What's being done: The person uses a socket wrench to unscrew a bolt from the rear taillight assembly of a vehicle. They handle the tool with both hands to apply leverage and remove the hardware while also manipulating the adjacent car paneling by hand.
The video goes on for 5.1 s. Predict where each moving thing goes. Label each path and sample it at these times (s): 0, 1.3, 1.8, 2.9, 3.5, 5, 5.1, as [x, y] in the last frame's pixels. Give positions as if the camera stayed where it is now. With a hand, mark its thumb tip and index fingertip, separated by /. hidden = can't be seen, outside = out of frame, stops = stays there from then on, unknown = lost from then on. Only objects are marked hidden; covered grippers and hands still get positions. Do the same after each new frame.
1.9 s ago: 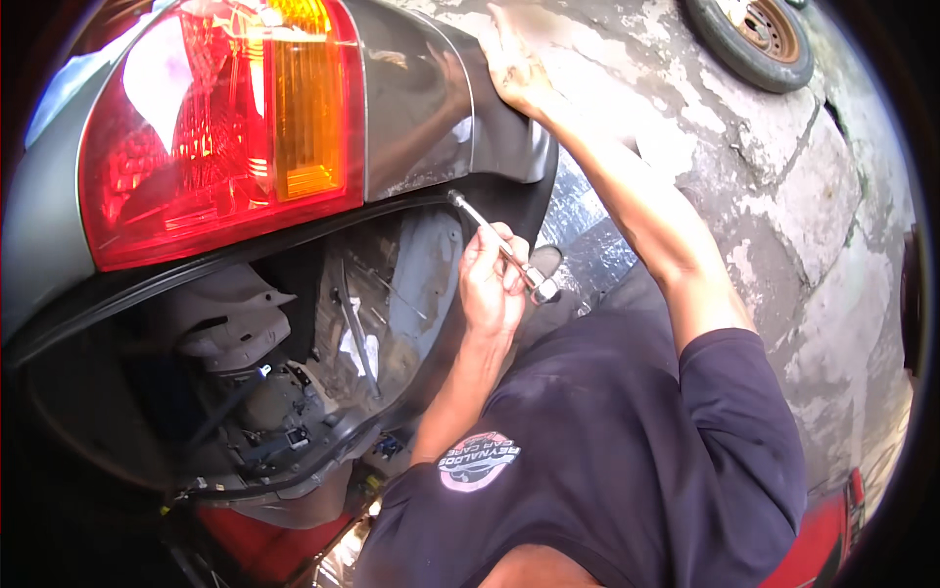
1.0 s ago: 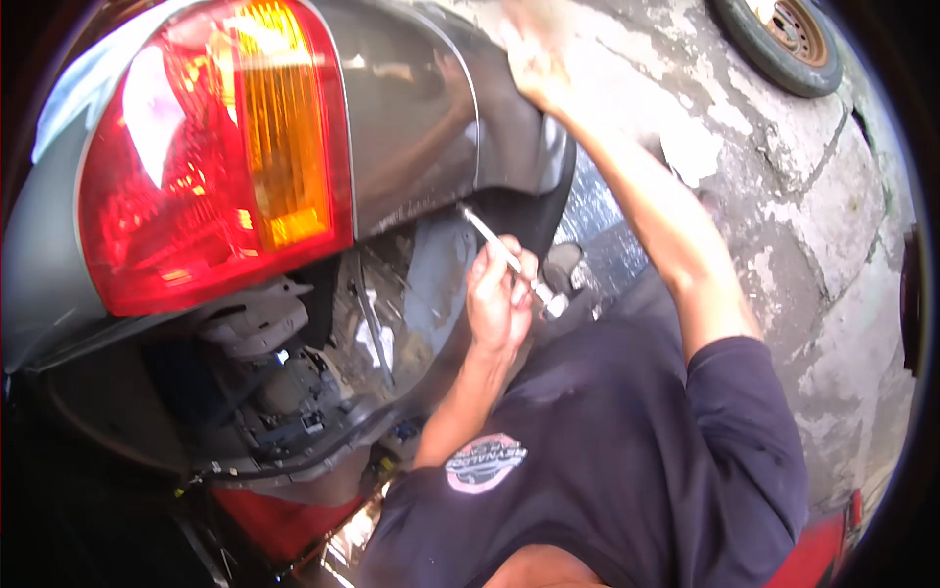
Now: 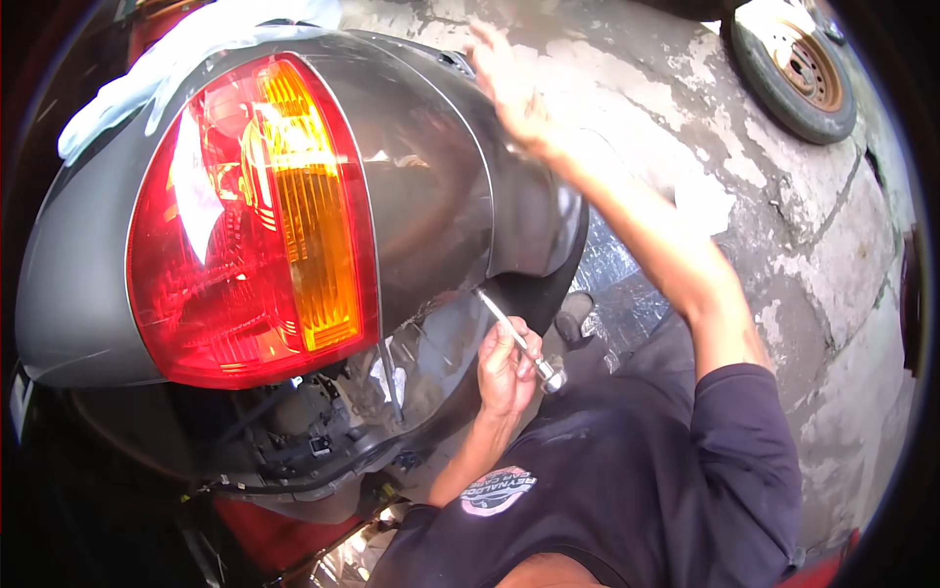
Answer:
chrome socket wrench with extension and yellow-taped handle: [533, 359] [534, 355] [539, 351] [548, 342] [568, 341] stops
left hand: [501, 323]/[520, 330] [502, 317]/[524, 325] [510, 315]/[534, 325] [509, 299]/[534, 312] [523, 287]/[542, 293] [539, 326]/[564, 334] [538, 325]/[563, 334]
right hand: [478, 54]/[475, 30] [488, 139]/[514, 93] [515, 169]/[536, 123] [504, 201]/[502, 166] [578, 362]/[576, 320] [578, 346]/[597, 368] [585, 356]/[602, 365]

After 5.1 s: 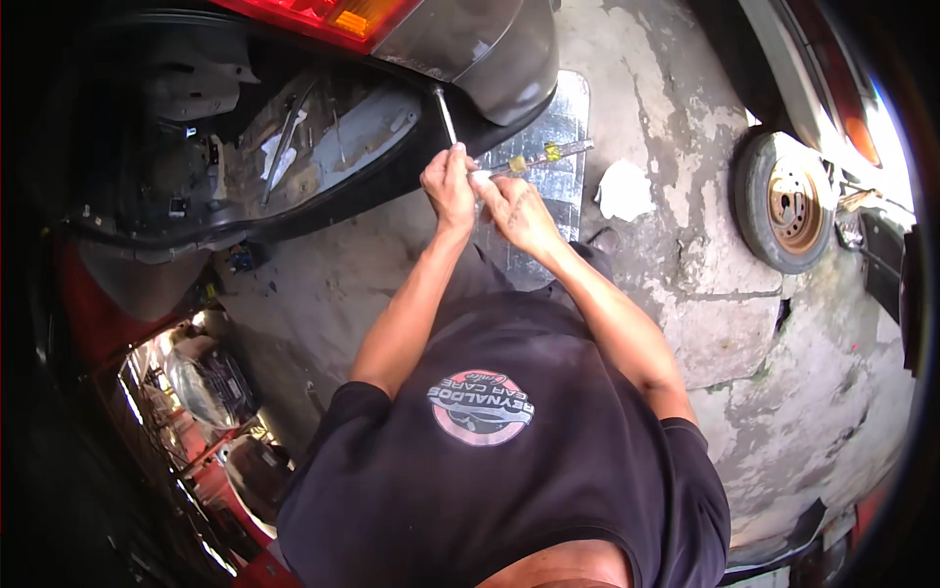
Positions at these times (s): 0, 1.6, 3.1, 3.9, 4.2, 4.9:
chrome socket wrench with extension and yellow-taped handle: [474, 169] [477, 173] [506, 171] [486, 153] stops
left hand: [457, 149]/[470, 170] [445, 156]/[466, 160] [475, 154]/[495, 153] [485, 142]/[482, 152] stops
right hand: [482, 188]/[487, 209] [511, 88]/[534, 1] [516, 53]/outside [502, 51]/outside [512, 64]/[538, 59] [447, 109]/[477, 121]

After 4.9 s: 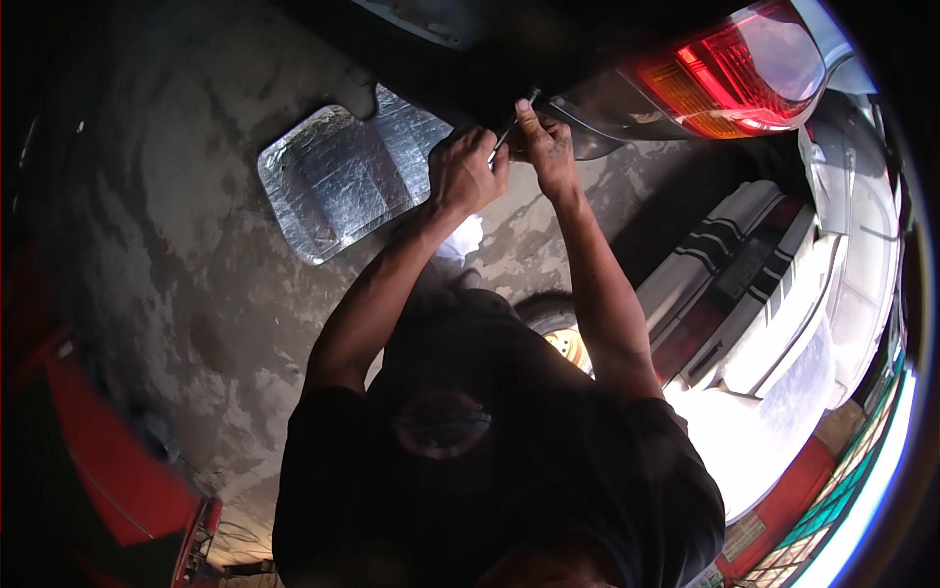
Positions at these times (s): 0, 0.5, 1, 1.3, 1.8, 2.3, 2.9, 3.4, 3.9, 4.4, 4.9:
chrome socket wrench with extension and yellow-taped handle: [492, 154] [478, 161] [481, 163] [476, 162] [466, 153] [478, 166] [465, 181] [460, 165] [467, 160] [486, 147] [494, 170]
left hand: [503, 146]/[492, 147] [453, 167]/[479, 194] [466, 153]/[488, 159] [449, 149]/[466, 165] [443, 139]/[464, 143] [476, 169]/[484, 153] [468, 191]/[472, 178] [455, 161]/[463, 161] [458, 145]/[466, 152] [470, 163]/[480, 152] [476, 160]/[499, 174]
right hand: [520, 103]/[511, 129] [507, 113]/[494, 127] [511, 115]/[503, 130] [509, 115]/[500, 129] [495, 107]/[492, 122] [512, 122]/[504, 133] [513, 121]/[500, 126] [513, 122]/[500, 127] [496, 134]/[490, 143] [455, 152]/[474, 153] [499, 184]/[495, 166]

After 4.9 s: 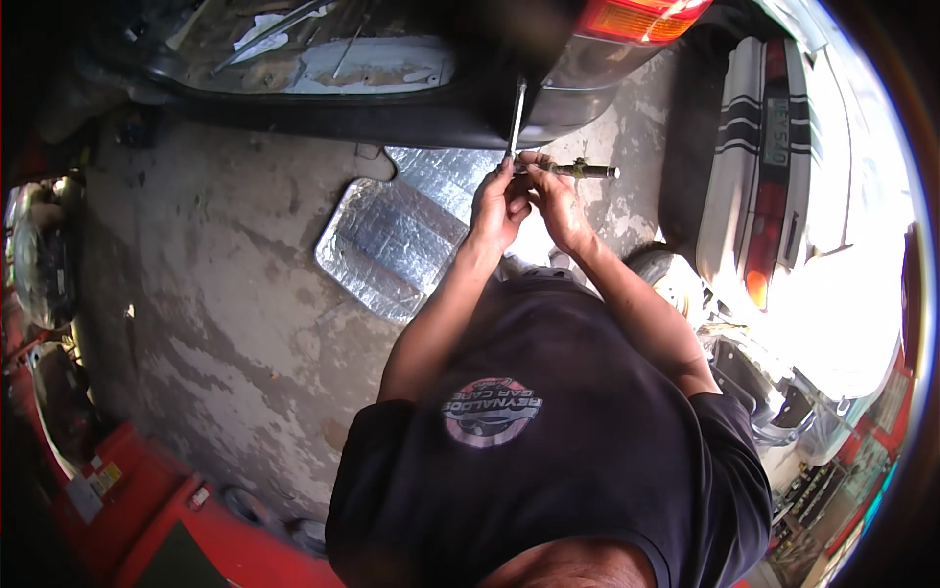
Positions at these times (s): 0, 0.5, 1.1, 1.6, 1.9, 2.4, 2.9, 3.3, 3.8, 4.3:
chrome socket wrench with extension and yellow-taped handle: [523, 162] [504, 162] [506, 141] [508, 154] [504, 160] [497, 163] [504, 166] [493, 166] [470, 181] [496, 171]
left hand: [504, 162]/[529, 163] [516, 170]/[500, 160] [490, 184]/[491, 174] [483, 155]/[509, 166] [488, 154]/[510, 169] [485, 151]/[500, 164] [487, 154]/[504, 164] [470, 158]/[501, 171] [446, 171]/[483, 193] [474, 163]/[503, 173]
right hand: [533, 170]/[522, 159] [539, 196]/[545, 175] [491, 173]/[504, 124] [498, 161]/[518, 121] [502, 168]/[519, 128] [580, 93]/[592, 111] [561, 96]/[566, 110] [575, 96]/[571, 113] [652, 76]/[655, 73] [628, 58]/[625, 53]

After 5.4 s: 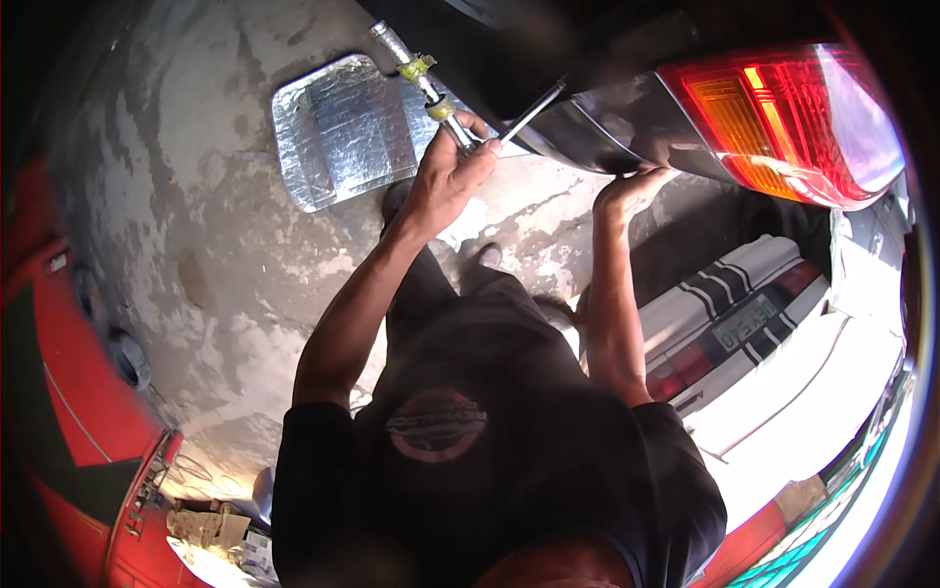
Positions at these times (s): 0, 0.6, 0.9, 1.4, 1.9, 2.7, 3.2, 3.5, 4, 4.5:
chrome socket wrench with extension and yellow-taped handle: [466, 141] [463, 147] [459, 142] [463, 150] [474, 160] [464, 140] [471, 158] [466, 137] [466, 147] [453, 126]
left hand: [494, 149]/[484, 139] [490, 153]/[480, 146] [495, 155]/[486, 146] [492, 164]/[488, 144] [486, 184]/[485, 154] [430, 107]/[491, 115] [474, 124]/[482, 111] [496, 143]/[483, 100] [491, 163]/[491, 139] [472, 130]/[472, 116]
right hand: [666, 165]/[661, 143] [577, 120]/[659, 165] [566, 113]/[665, 146] [576, 113]/[647, 154] [571, 115]/[653, 172] [571, 101]/[662, 160] [568, 115]/[651, 175] [571, 112]/[651, 170] [568, 115]/[651, 173] [572, 107]/[654, 166]

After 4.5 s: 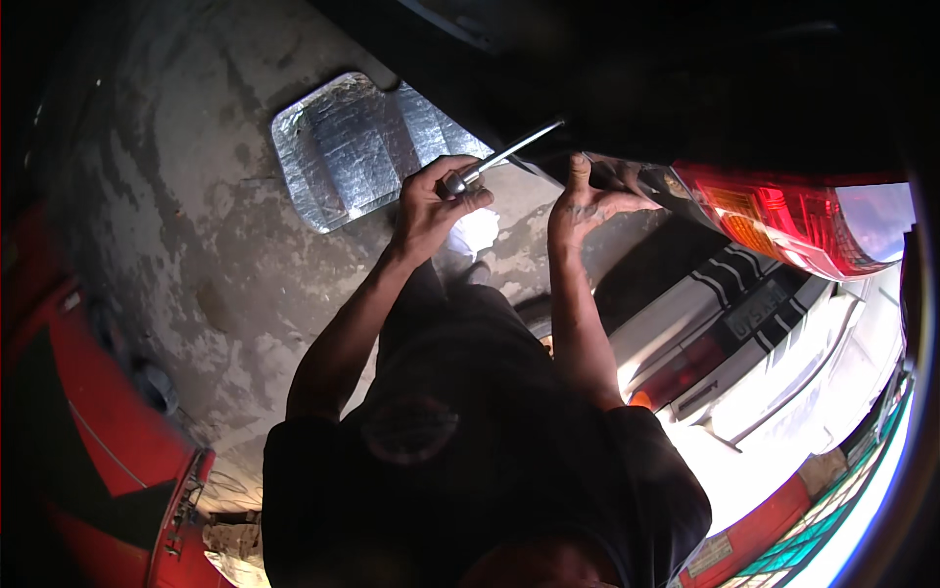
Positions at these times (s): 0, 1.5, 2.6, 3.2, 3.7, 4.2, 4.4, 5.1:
chrome socket wrench with extension and yellow-taped handle: [464, 179] [511, 206] [475, 193] [474, 198] [502, 227] [496, 218] [495, 219] [507, 229]
left hand: [484, 185]/[481, 165] [496, 194]/[503, 206] [445, 164]/[476, 184] [487, 192]/[481, 203] [523, 229]/[516, 190] [503, 210]/[484, 199] [504, 220]/[490, 204] [504, 197]/[502, 226]

